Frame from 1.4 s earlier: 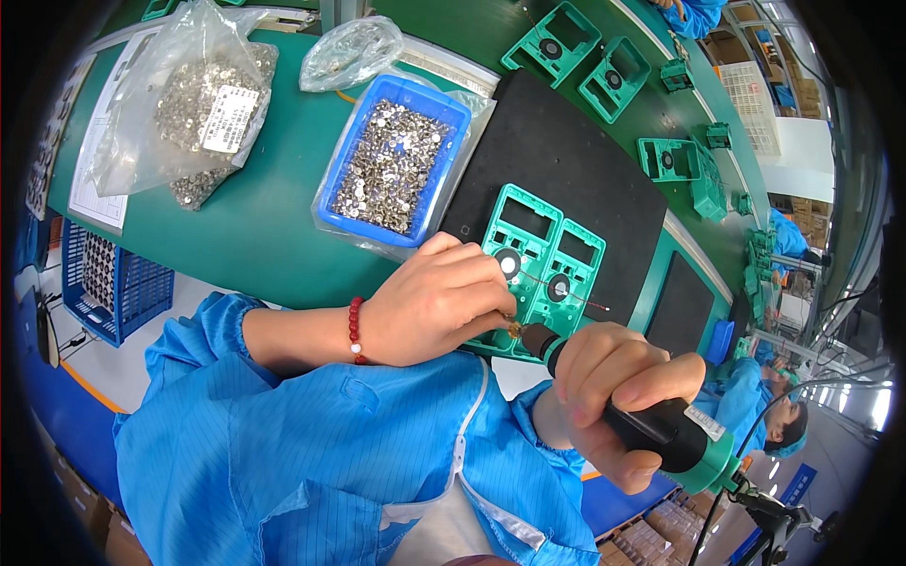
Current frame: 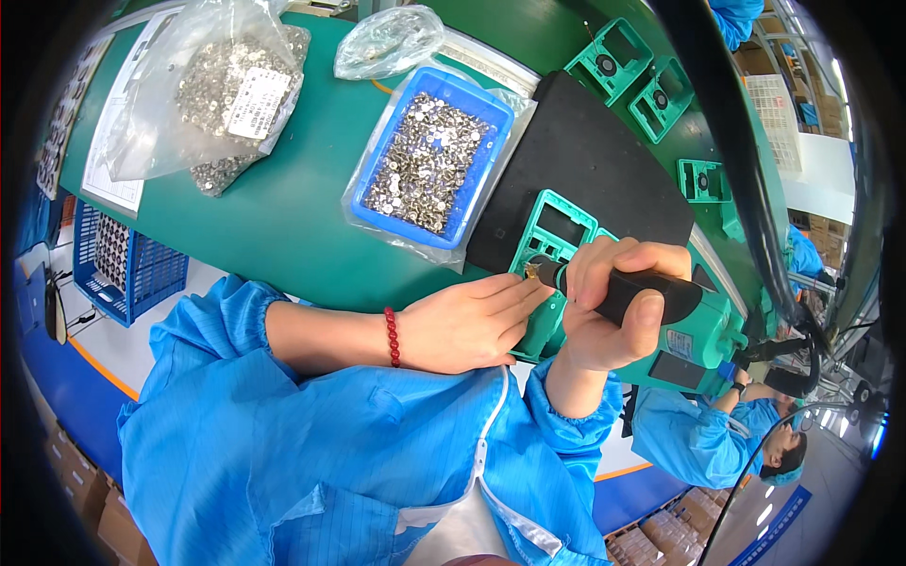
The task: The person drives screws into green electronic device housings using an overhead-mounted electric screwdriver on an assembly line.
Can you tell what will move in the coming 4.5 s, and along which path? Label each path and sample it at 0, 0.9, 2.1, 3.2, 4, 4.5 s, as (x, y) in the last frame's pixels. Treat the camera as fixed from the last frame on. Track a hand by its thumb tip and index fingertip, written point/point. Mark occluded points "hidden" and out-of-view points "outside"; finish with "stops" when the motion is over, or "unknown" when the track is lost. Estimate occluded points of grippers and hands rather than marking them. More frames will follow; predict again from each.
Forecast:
green and black electric screwdriver: (662, 307) (642, 283) (759, 372) (735, 371) (741, 436) (728, 438)
left hand: (505, 361)/(522, 311) (495, 358)/(506, 308) (391, 170)/(390, 160) (463, 214)/(487, 200) (548, 338)/(551, 321) (554, 347)/(561, 331)
right hand: (658, 306)/(631, 258) (613, 267)/(593, 229) (751, 356)/(770, 326) (724, 356)/(734, 314) (716, 437)/(734, 359) (680, 442)/(711, 368)

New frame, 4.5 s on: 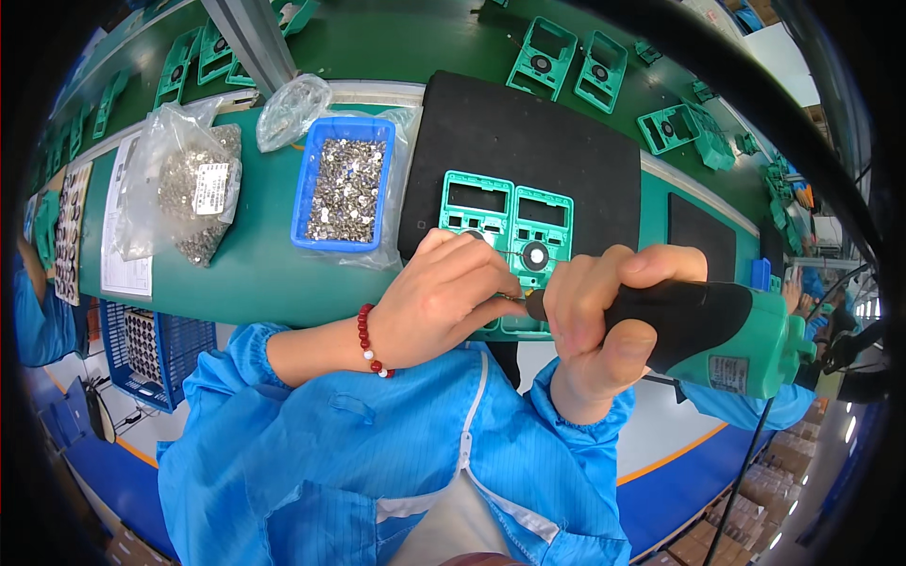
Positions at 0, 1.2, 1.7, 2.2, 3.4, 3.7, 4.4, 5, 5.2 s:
green and black electric screwdriver: (694, 330) (652, 242) (643, 235) (680, 274) (707, 320) (708, 342) (681, 361) (675, 330) (666, 294)
left hand: (512, 313)/(507, 294) (518, 344)/(521, 292) (517, 344)/(519, 292) (520, 340)/(529, 291) (478, 296)/(487, 284) (513, 307)/(519, 300) (518, 329)/(525, 313) (521, 324)/(550, 269) (515, 329)/(543, 262)
right hand: (609, 348)/(636, 257) (595, 219)/(617, 203) (574, 216)/(599, 203) (618, 229)/(650, 215) (666, 300)/(667, 251) (668, 345)/(667, 272) (641, 387)/(642, 307) (608, 321)/(644, 273) (627, 275)/(650, 243)

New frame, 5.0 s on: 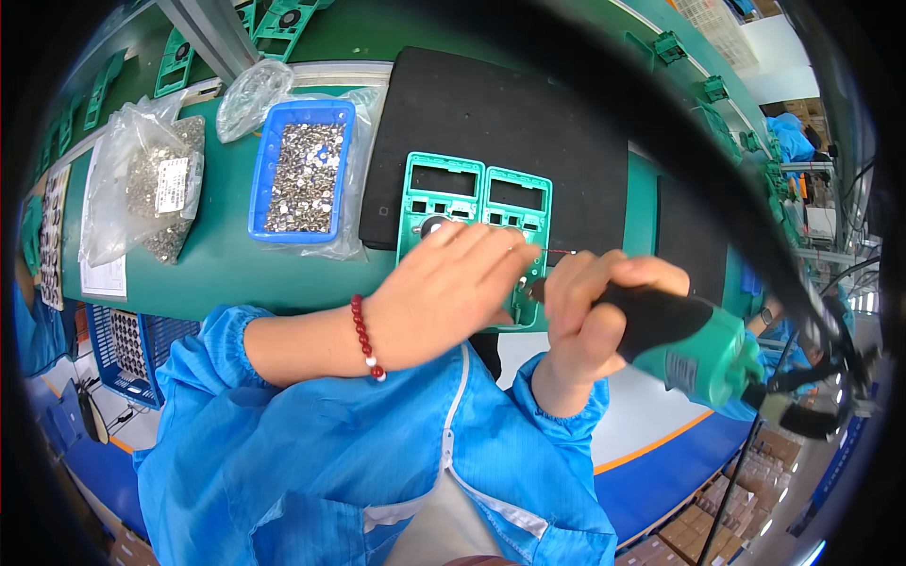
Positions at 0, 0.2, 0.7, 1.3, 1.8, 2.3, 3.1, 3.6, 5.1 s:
green and black electric screwdriver: (662, 330) (653, 285) (637, 265) (624, 253) (688, 320) (668, 285) (665, 326) (658, 344) (599, 226)
right hand: (583, 319)/(626, 262) (607, 264)/(635, 227) (582, 246)/(607, 215) (559, 235)/(594, 207) (662, 288)/(674, 256) (682, 296)/(671, 228) (697, 350)/(615, 245) (692, 387)/(618, 264) (537, 211)/(549, 188)

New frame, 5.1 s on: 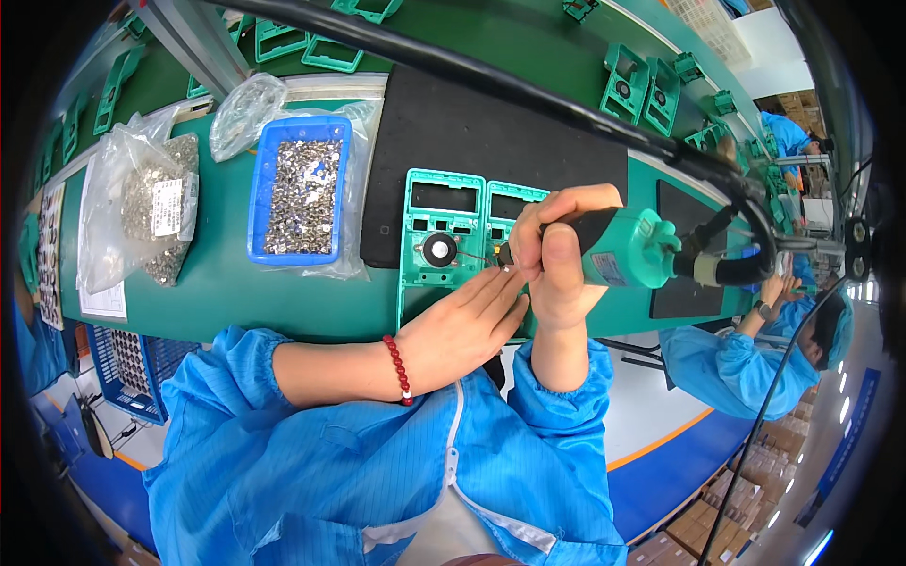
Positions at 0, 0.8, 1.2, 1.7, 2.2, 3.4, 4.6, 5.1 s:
green and black electric screwdriver: (606, 246) (737, 295) (661, 231) (620, 234) (610, 230) (623, 217) (716, 320) (687, 260)
green plastic housing with speaker: (439, 250) (439, 250) (438, 248) (499, 15) (507, 19) stops
green plastic housing with speaker: (510, 255) (512, 263) (536, 282) (559, 32) stops
green plastic housing with speaker: (280, 34) (280, 34) (280, 34) (280, 34) outside (423, 255) (439, 243) (439, 243)
green plastic housing with speaker: (340, 40) (340, 40) (340, 40) (340, 40) (377, 26) (510, 267) (495, 256) (495, 256)
left hand: (494, 335)/(518, 299) (484, 360)/(510, 316) (497, 312)/(457, 312) (551, 37)/(527, 41) outside (440, 296)/(444, 290) (298, 197)/(299, 188) (375, 237)/(369, 231)
right hand: (546, 234)/(556, 208) (697, 264)/(714, 229) (615, 205)/(651, 201) (577, 210)/(610, 202) (567, 211)/(598, 201) (584, 197)/(605, 186) (703, 346)/(720, 246) (750, 321)/(704, 111)

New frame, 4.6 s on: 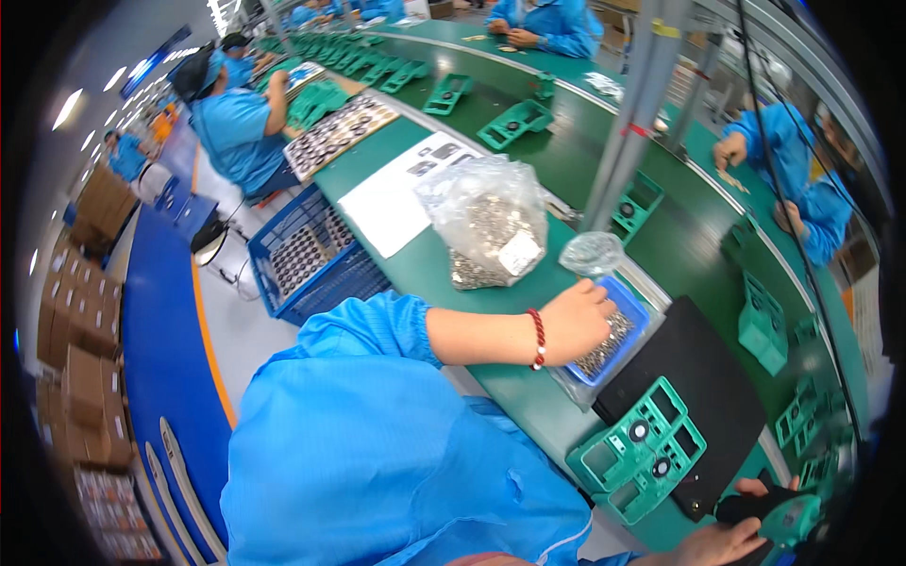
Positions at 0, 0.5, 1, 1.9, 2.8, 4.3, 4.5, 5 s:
green and black electric screwdriver: (772, 515) (780, 465) (746, 459) (724, 460) (719, 420) (732, 477) (731, 466) (721, 444)
green plastic housing with speaker: (631, 434) (631, 434) (631, 434) (631, 434) (628, 425) (631, 407) stops
left hand: (587, 339)/(590, 334) (624, 403)/(622, 397) (620, 439)/(619, 425) (615, 448)/(628, 441) (596, 467)/(624, 428) (575, 333)/(584, 333) (577, 326)/(576, 321) (598, 423)/(602, 412)
right hand: (762, 522)/(789, 482) (793, 482)/(810, 412) (740, 455)/(729, 429) (673, 470)/(708, 434) (707, 400)/(705, 392) (720, 450)/(723, 440) (720, 438)/(723, 427) (705, 439)/(705, 409)

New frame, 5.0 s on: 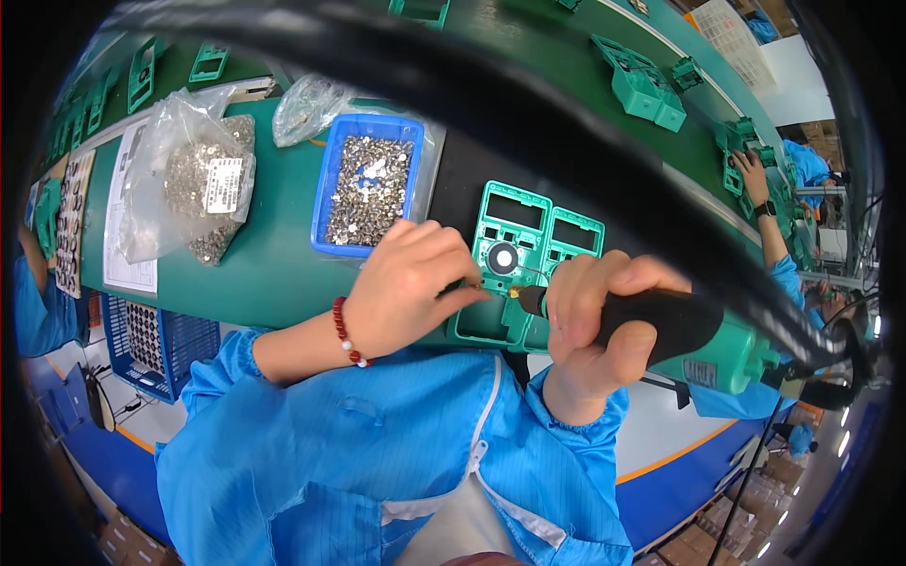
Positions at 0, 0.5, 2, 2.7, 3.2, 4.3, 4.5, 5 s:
green and black electric screwdriver: (677, 334) hidden (635, 338) (597, 343) hidden (597, 274) (591, 269) (576, 279)
green plastic housing with speaker: (501, 262) (501, 262) (501, 262) (501, 262) hidden (477, 248) (475, 246) (468, 251)
left hand: (473, 296)/(469, 286) (477, 309)/(476, 296) (512, 307)/(500, 290) (487, 307)/(488, 286) (471, 310)/(474, 292) (478, 330)/(481, 256) (475, 329)/(476, 256) (476, 338)/(476, 269)
right hand: (646, 347)/(620, 263) (595, 386)/(606, 293) (605, 345)/(599, 281) (556, 362)/(585, 294) (538, 369)/(579, 283) (544, 258)/(551, 225) (544, 259)/(551, 225) (538, 269)/(551, 242)

